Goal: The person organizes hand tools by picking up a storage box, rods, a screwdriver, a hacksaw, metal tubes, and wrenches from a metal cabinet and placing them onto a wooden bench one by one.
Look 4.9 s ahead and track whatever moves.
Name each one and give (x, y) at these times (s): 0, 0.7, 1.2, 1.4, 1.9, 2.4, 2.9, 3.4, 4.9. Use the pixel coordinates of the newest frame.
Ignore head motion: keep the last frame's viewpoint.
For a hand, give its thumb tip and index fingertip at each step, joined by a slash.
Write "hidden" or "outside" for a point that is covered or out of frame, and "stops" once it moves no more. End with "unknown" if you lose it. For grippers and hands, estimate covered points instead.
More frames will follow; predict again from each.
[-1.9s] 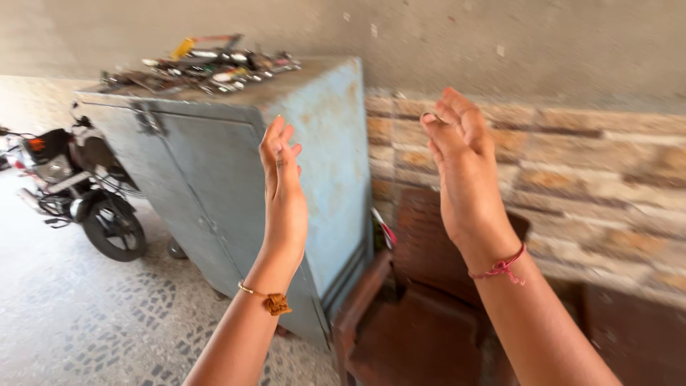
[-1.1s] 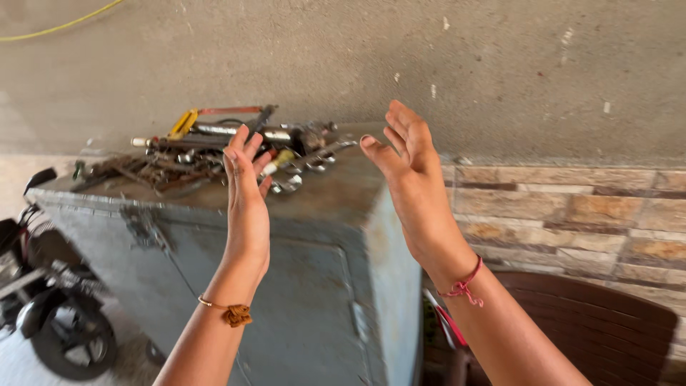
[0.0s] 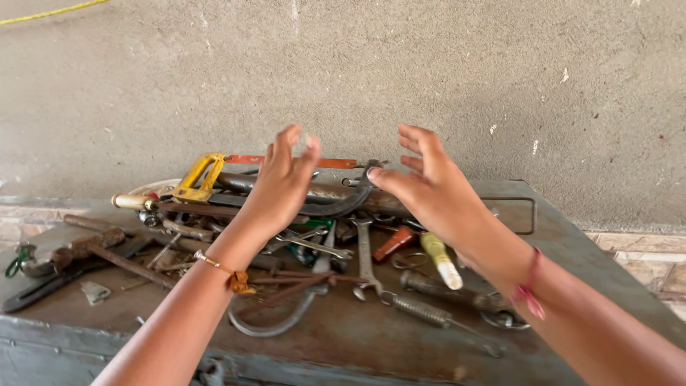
hacksaw with yellow handle: (281, 182) (299, 190) (295, 170) (286, 158) (270, 123) (416, 95) outside hidden outside
left hand: (306, 141)/(290, 125) (277, 214)/(271, 201) (277, 184)/(266, 183) (269, 171)/(252, 168) (266, 164)/(233, 150) (392, 161)/(335, 136) outside outside outside
right hand: (375, 176)/(405, 130) (325, 223)/(344, 215) (361, 197)/(364, 202) (349, 188)/(366, 187) (359, 181)/(375, 173) (590, 197)/(646, 190) unknown

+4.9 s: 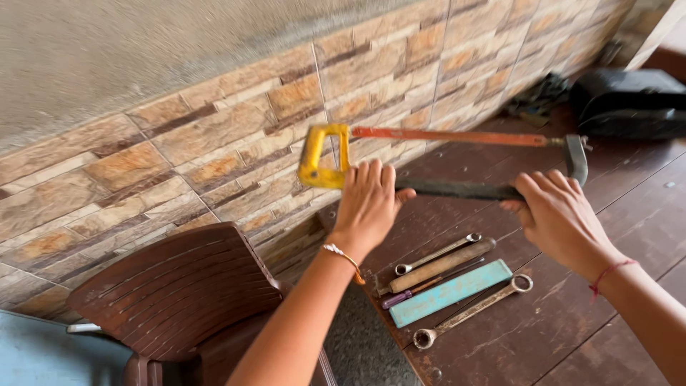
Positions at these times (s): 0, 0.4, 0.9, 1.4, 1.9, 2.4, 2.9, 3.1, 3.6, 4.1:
hacksaw with yellow handle: (442, 161) (422, 220) (415, 261) (415, 269) (421, 258) (403, 245) (403, 245) (403, 245) hidden hidden
left hand: (419, 189)/(385, 175) (395, 239)/(383, 232) (386, 279)/(386, 276) (386, 285)/(387, 282) (399, 284)/(393, 262) (380, 209)/(364, 181) (36, 204)/(49, 146) outside unknown
right hand: (511, 203)/(517, 197) (468, 251)/(469, 247) (451, 282)/(450, 271) (450, 296)/(451, 285) (465, 270)/(471, 251) (436, 201)/(450, 165) (168, 142)/(218, 76) outside unknown

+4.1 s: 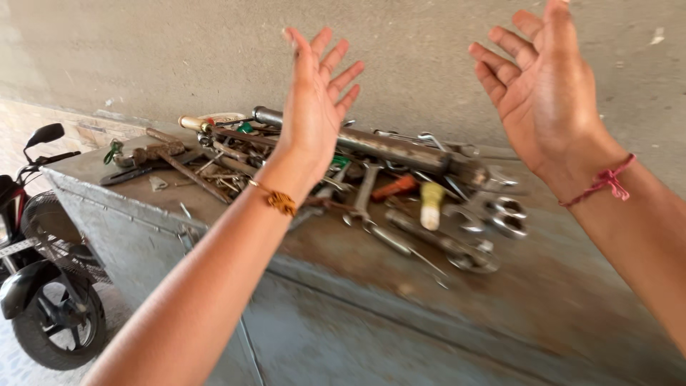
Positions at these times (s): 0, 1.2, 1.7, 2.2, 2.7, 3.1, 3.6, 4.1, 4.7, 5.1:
rusty metal hand pump: (370, 143) (385, 156) (387, 93) (406, 144) (431, 147) (426, 118) (445, 100) (572, 5) outside hidden
left hand: (287, 38)/(329, 28) (338, 160)/(355, 135) (349, 112)/(333, 97) (358, 148)/(355, 135) (360, 158)/(371, 127) (360, 132)/(362, 106) (378, 123)/(385, 100) (448, 36)/outside outside outside
right hand: (561, 5)/(518, 14) (394, 175)/(418, 157) (427, 111)/(432, 78) (426, 177)/(445, 158) (449, 170)/(466, 147) (456, 140)/(466, 118) (485, 121)/(495, 103) (670, 55)/outside unknown

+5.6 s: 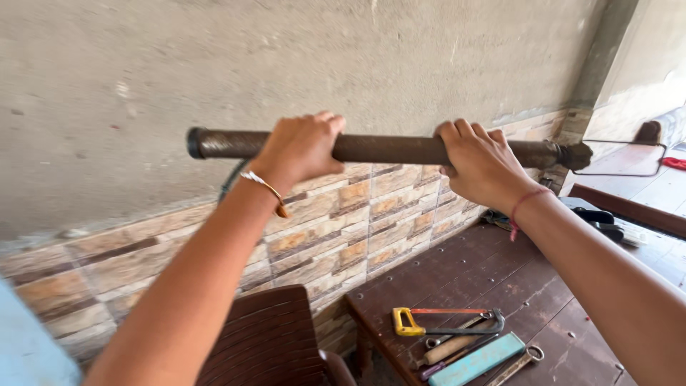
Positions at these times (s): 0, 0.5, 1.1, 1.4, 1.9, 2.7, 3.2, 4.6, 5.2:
rusty metal hand pump: (391, 149) (461, 212) (440, 302) (436, 317) (434, 324) (446, 300) (446, 300) hidden hidden
left hand: (338, 171)/(326, 144) (419, 226)/(414, 208) (399, 311)/(400, 297) (400, 327)/(399, 318) (399, 338)/(397, 325) (416, 312)/(407, 289) (387, 241)/(365, 236) unknown
right hand: (443, 168)/(439, 141) (488, 221)/(477, 201) (452, 312)/(445, 299) (455, 327)/(445, 315) (451, 334)/(442, 320) (430, 308)/(424, 283) (420, 233)/(414, 224) outside unknown

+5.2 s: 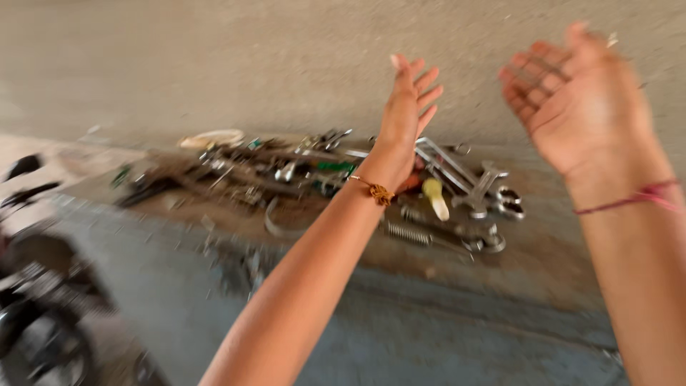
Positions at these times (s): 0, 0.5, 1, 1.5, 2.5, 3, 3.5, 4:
large silver open-ended wrench: (479, 191) (479, 191) (479, 191) (478, 197) (471, 195) (484, 170) (483, 104) (468, 115)
left hand: (397, 62)/(420, 61) (469, 174)/(480, 166) (451, 176)/(467, 173) (460, 172)/(462, 166) (450, 190)/(474, 176) (464, 194)/(481, 166) (449, 127)/(451, 126) (439, 102)/(444, 137)
right hand: (577, 29)/(531, 46) (478, 171)/(486, 172) (485, 190)/(493, 178) (490, 193)/(502, 198) (472, 214)/(494, 212) (487, 179)/(487, 188) (554, 85)/(508, 115) (508, 117)/(500, 124)

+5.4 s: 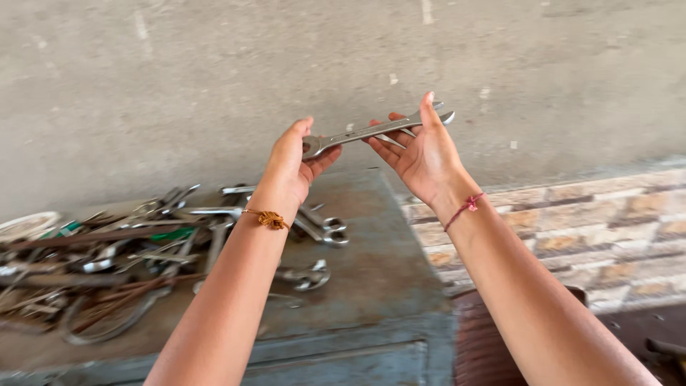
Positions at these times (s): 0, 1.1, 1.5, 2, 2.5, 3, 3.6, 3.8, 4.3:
large silver open-ended wrench: (373, 131) outside outside outside outside outside outside outside hidden
left hand: (303, 116)/(306, 130) outside outside outside outside outside outside outside (665, 262)/(665, 249)
right hand: (433, 93)/(391, 114) outside outside outside outside outside outside outside outside

